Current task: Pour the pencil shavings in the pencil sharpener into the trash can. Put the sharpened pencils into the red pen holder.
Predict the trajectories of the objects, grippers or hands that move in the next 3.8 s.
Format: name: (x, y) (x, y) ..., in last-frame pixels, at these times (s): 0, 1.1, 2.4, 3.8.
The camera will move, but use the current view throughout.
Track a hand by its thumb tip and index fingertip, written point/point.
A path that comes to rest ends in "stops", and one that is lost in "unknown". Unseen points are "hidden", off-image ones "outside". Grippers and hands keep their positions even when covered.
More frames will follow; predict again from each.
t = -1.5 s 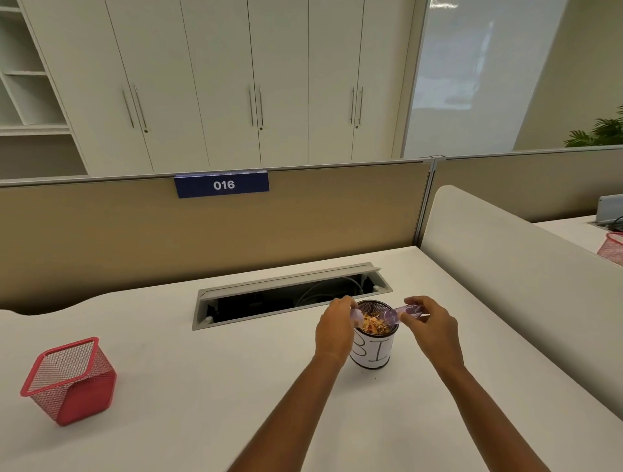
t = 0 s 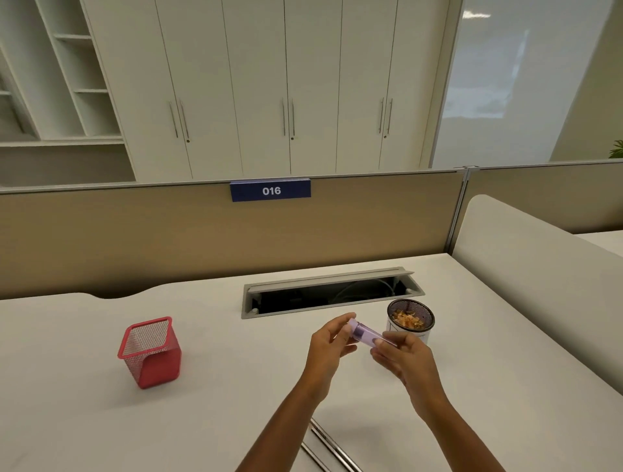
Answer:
purple pencil sharpener: (369, 336) (284, 444) hidden (375, 416)
bunch of dark pencils: (329, 449) (329, 449) (329, 449) (315, 399)
left hand: (352, 322)/(356, 312) (268, 431)/(291, 428) (209, 446)/(202, 431) (208, 444)/(199, 432)
right hand: (375, 342)/(379, 333) (263, 463)/(259, 429) (342, 442)/(351, 414) (319, 382)/(306, 382)

